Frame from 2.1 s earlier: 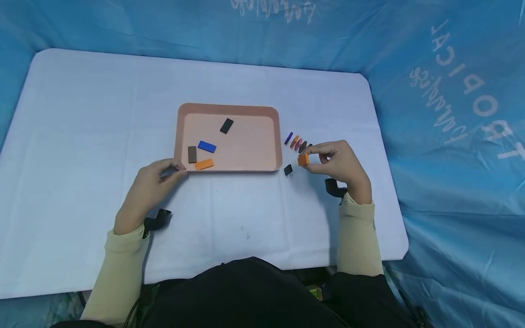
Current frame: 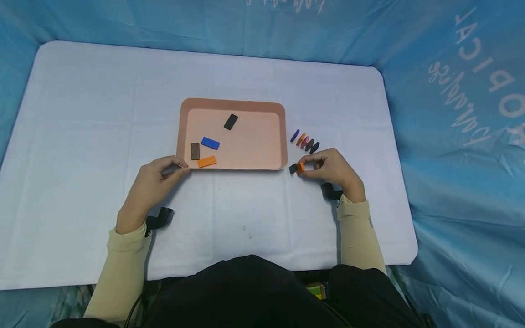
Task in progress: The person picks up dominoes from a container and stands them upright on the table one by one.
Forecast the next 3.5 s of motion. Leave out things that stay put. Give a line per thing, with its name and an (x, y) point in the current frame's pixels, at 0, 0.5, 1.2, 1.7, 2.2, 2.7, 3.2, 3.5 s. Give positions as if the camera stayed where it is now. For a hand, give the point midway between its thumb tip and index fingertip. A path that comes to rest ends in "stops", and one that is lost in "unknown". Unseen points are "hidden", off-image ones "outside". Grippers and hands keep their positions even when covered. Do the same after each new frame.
right hand: (302, 170) (302, 170) (303, 171) (315, 170) (290, 158) (249, 145) (229, 138) (219, 140)

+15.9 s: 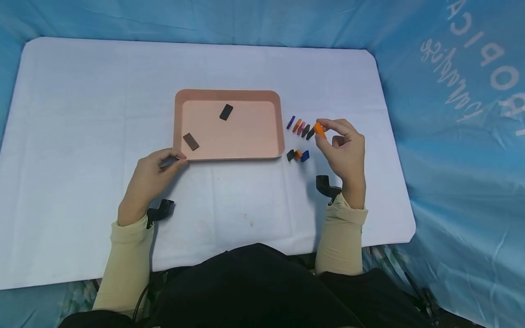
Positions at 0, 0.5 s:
orange domino: (320, 131) (325, 145)
right hand: (319, 127) (327, 145)

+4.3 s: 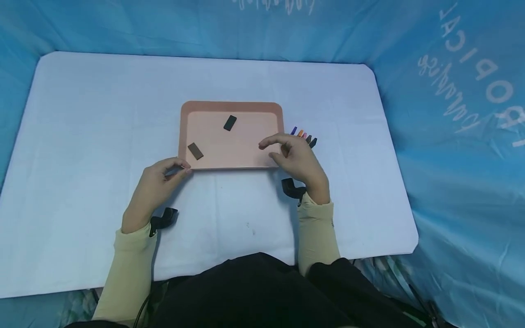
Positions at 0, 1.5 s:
right hand: (267, 149) (241, 138)

